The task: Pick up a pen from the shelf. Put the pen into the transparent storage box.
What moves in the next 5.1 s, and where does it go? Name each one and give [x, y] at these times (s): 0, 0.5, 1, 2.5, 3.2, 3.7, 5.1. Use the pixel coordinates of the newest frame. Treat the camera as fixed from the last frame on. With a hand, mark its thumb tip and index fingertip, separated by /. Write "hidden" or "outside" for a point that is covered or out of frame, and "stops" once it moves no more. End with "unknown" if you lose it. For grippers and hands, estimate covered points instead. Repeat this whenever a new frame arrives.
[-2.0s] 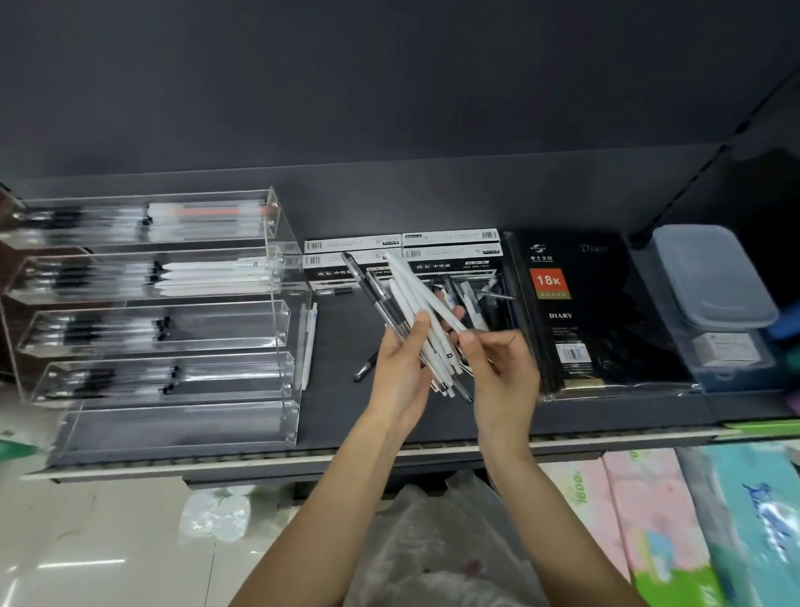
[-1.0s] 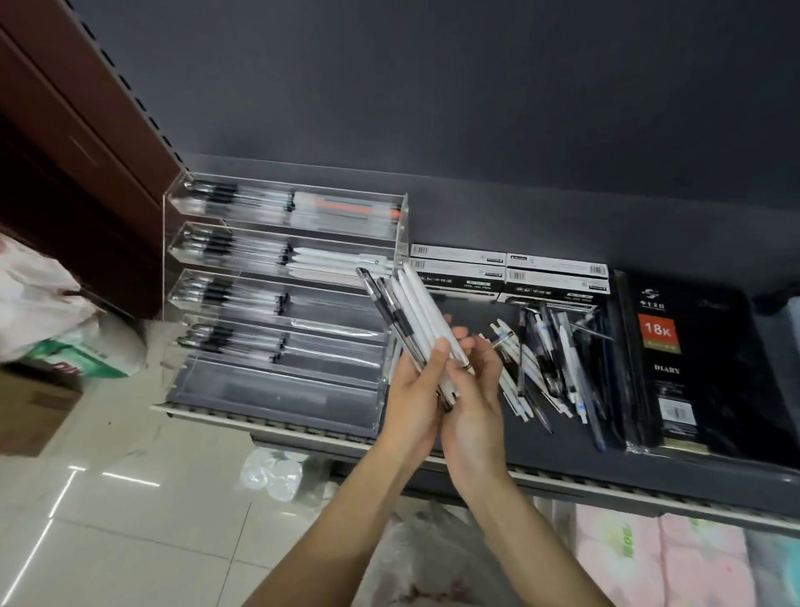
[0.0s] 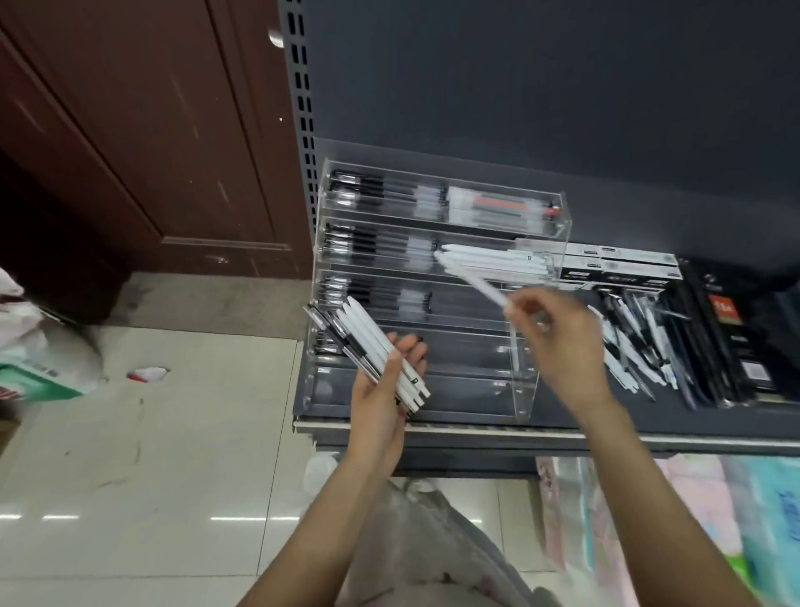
white pen: [480, 284] [508, 308] [522, 312] [576, 294] [576, 294] [576, 294] hidden
white pen: [381, 340] [409, 324] [416, 312] [428, 309] [477, 308] [499, 298] hidden
bunch of white and black pens: [369, 353] [392, 335] [397, 322] [412, 321] [384, 325] [418, 313] hidden
clear pen with black grip: hidden hidden hidden hidden hidden [409, 304] [361, 339]
left hand: [397, 351]/[401, 333] [416, 332]/[420, 312] [421, 317]/[422, 295] [442, 316]/[443, 288] [401, 317]/[419, 304] [444, 302]/[454, 281] [402, 331]/[405, 333]
right hand: [507, 308]/[506, 304] [517, 313]/[509, 310] [524, 315]/[494, 305] [443, 341]/[445, 327] [518, 307]/[499, 306] [460, 359]/[464, 343] [457, 355]/[454, 349]

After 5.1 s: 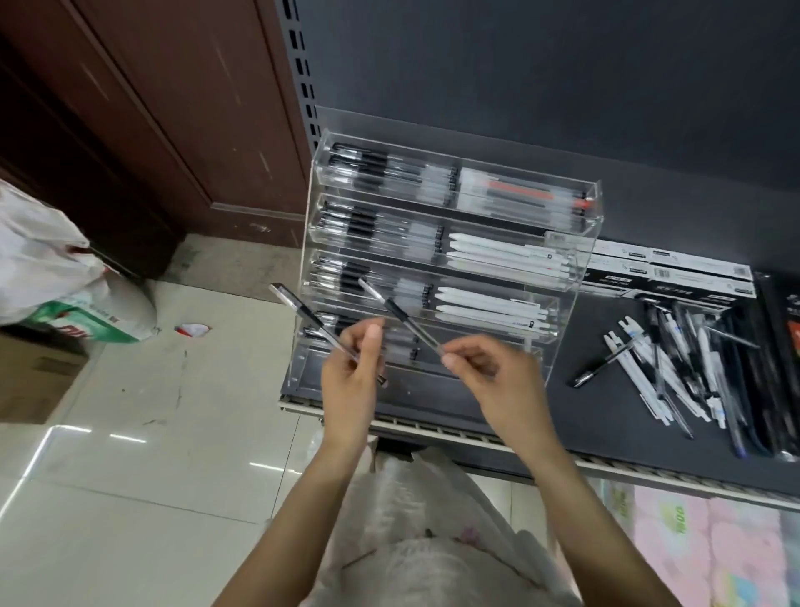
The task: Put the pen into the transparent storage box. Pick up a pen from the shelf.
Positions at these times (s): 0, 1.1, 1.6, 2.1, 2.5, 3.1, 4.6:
clear pen with black grip: [325, 332] [349, 352] [375, 328] [384, 335] [384, 335] hidden hidden
white pen: hidden hidden hidden hidden [700, 386] [630, 371] [705, 404]
clear pen with black grip: [602, 364] [602, 364] [602, 364] [602, 364] [602, 364] [630, 344] [657, 319]
left hand: [378, 327]/[387, 328] [387, 344]/[408, 358] [358, 362]/[366, 321] [378, 345]/[371, 330] [642, 390]/[651, 383] [662, 376]/[607, 342] [712, 372]/[732, 366]
right hand: [442, 359]/[440, 353] [423, 378]/[419, 368] [425, 333]/[421, 327] [443, 366]/[436, 340] [670, 450]/[663, 427] [644, 419]/[634, 402] [706, 342]/[702, 318]

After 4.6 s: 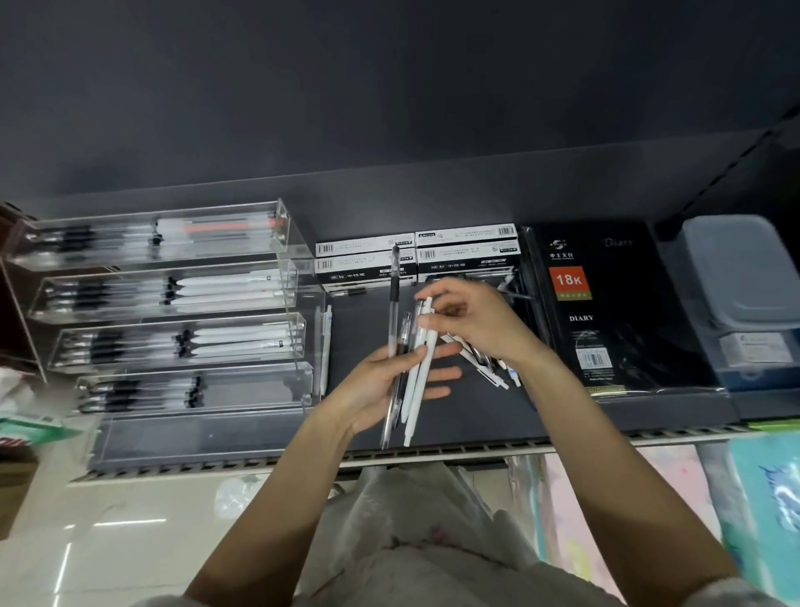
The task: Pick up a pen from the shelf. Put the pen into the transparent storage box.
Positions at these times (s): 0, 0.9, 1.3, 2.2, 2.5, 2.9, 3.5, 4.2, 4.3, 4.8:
white pen: [420, 382] [393, 324] [398, 395] [366, 393] [356, 362] [377, 325] [316, 391] [155, 422] [108, 419] [175, 336]
white pen: [414, 365] [394, 336] [395, 401] [386, 411] [362, 351] [379, 319] [325, 385] [195, 410] [159, 408] [154, 408]
clear pen with black grip: [400, 369] [375, 338] [380, 386] [354, 348] [341, 350] [356, 326] [300, 388] [159, 430] [125, 430] [118, 427]
clear pen with black grip: [394, 307] [326, 298] [365, 308] [312, 322] [309, 309] [342, 306] [290, 355] [152, 404] [117, 409] [121, 410]
left hand: [428, 348]/[450, 336] [381, 309]/[396, 290] [405, 361]/[419, 359] [353, 333]/[394, 324] [360, 337]/[379, 322] [393, 340]/[405, 317] [332, 400]/[350, 391] [183, 434]/[199, 431] [144, 432]/[171, 425] [134, 420]/[160, 411]
right hand: [417, 321]/[413, 298] [420, 363]/[420, 360] [392, 318]/[382, 291] [371, 417]/[373, 410] [343, 440]/[348, 423] [403, 370]/[397, 351] [278, 362]/[279, 369] [108, 426]/[148, 411] [102, 418]/[108, 400] [196, 338]/[198, 332]

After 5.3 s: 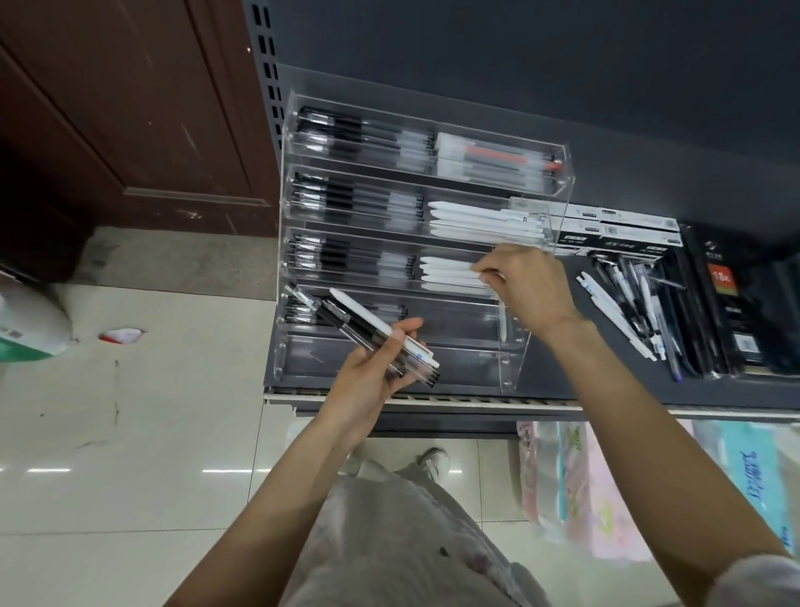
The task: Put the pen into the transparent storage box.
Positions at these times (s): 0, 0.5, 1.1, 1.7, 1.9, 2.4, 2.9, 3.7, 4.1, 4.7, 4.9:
white pen: [381, 327] [398, 312] [466, 263] [474, 265] stops
clear pen with black grip: [379, 338] [400, 328] [396, 335] [354, 363] [374, 364] [355, 295] [348, 299] [329, 300] [347, 301] stops
clear pen with black grip: [372, 345] [390, 335] [388, 342] [342, 369] [340, 377] [320, 376] [319, 377] [314, 382] [349, 348] [347, 385] [346, 372]
clear pen with black grip: [340, 323] [354, 314] [355, 320] [310, 355] [319, 362] [286, 358] [287, 357] [276, 364] [288, 364] [273, 391] [279, 382]
left hand: [401, 331]/[423, 323] [427, 317]/[448, 304] [422, 328]/[443, 315] [372, 347]/[395, 330] [367, 356]/[382, 337] [329, 347]/[363, 341] [327, 346]/[361, 344] [317, 351]/[351, 347] [337, 350]/[368, 345] [331, 372]/[332, 364] [339, 365]/[338, 359]
right hand: [482, 268]/[473, 263] [437, 341]/[435, 316] [536, 307]/[522, 289] [398, 382]/[389, 365] [404, 364]/[397, 356] [418, 311]/[409, 303] [405, 306]/[386, 306] [357, 318]/[322, 298] [392, 366]/[386, 355] [360, 375]/[348, 372] [362, 371]/[351, 368]

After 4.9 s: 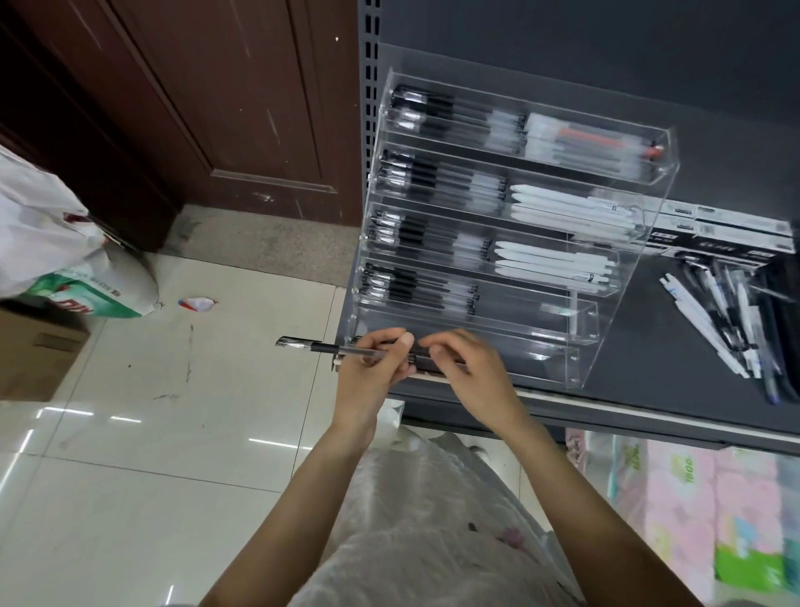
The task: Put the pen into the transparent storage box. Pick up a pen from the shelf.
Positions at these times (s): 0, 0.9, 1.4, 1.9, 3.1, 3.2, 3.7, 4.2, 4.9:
clear pen with black grip: [348, 350] [419, 340] [416, 351] [386, 337] stops
bunch of white pens: [704, 325] [704, 325] [704, 325] [704, 325] [698, 336] [686, 334] [737, 315] [781, 340] [717, 301]
left hand: [410, 338]/[407, 333] [422, 357]/[417, 331] [410, 345]/[404, 342] [489, 324]/[496, 317] [689, 335]/[694, 311] [686, 333]/[689, 313] [749, 321]/[759, 315] [796, 342]/outside [713, 280]/[731, 262]
right hand: [429, 347]/[418, 344] [473, 345]/[470, 341] [461, 346]/[450, 344] [505, 354]/[492, 340] [724, 362]/[747, 322] [722, 365]/[743, 325] [749, 353]/[766, 318] outside [743, 348]/[753, 346]

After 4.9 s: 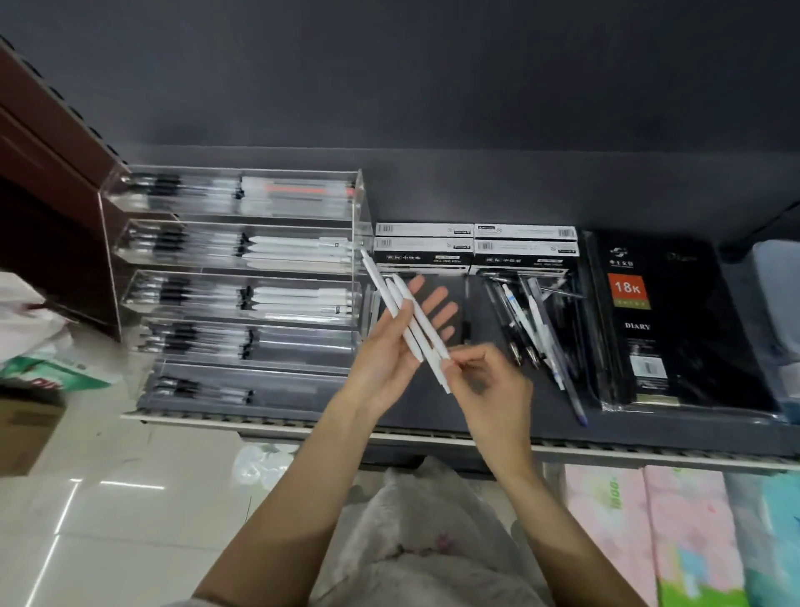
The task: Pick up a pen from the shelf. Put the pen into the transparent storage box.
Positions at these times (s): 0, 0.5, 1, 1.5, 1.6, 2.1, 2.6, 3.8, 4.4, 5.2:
bunch of white pens: [410, 320] [382, 373] [296, 360] [268, 385] [259, 392] [195, 380] [217, 364] hidden hidden hidden
white pen: hidden hidden hidden [266, 381] [260, 385] [282, 360] [278, 366] stops
white pen: hidden hidden hidden hidden hidden [202, 375] [228, 359] [229, 344] [302, 344] [300, 351]
left hand: [412, 300]/[428, 281] [403, 360]/[420, 352] [283, 333]/[294, 307] [273, 378]/[276, 378] [263, 382]/[266, 384] [191, 368]/[185, 389] [225, 357]/[214, 374] [227, 339]/[202, 334] [271, 350]/[280, 337] [268, 343]/[283, 346]
right hand: [446, 363]/[448, 360] [382, 288]/[386, 297] [350, 369]/[349, 365] [319, 391]/[320, 388] [308, 392]/[307, 391] [323, 358]/[323, 355] [329, 348]/[310, 333] [277, 353]/[264, 329] [352, 377]/[332, 363] [330, 351]/[329, 347]

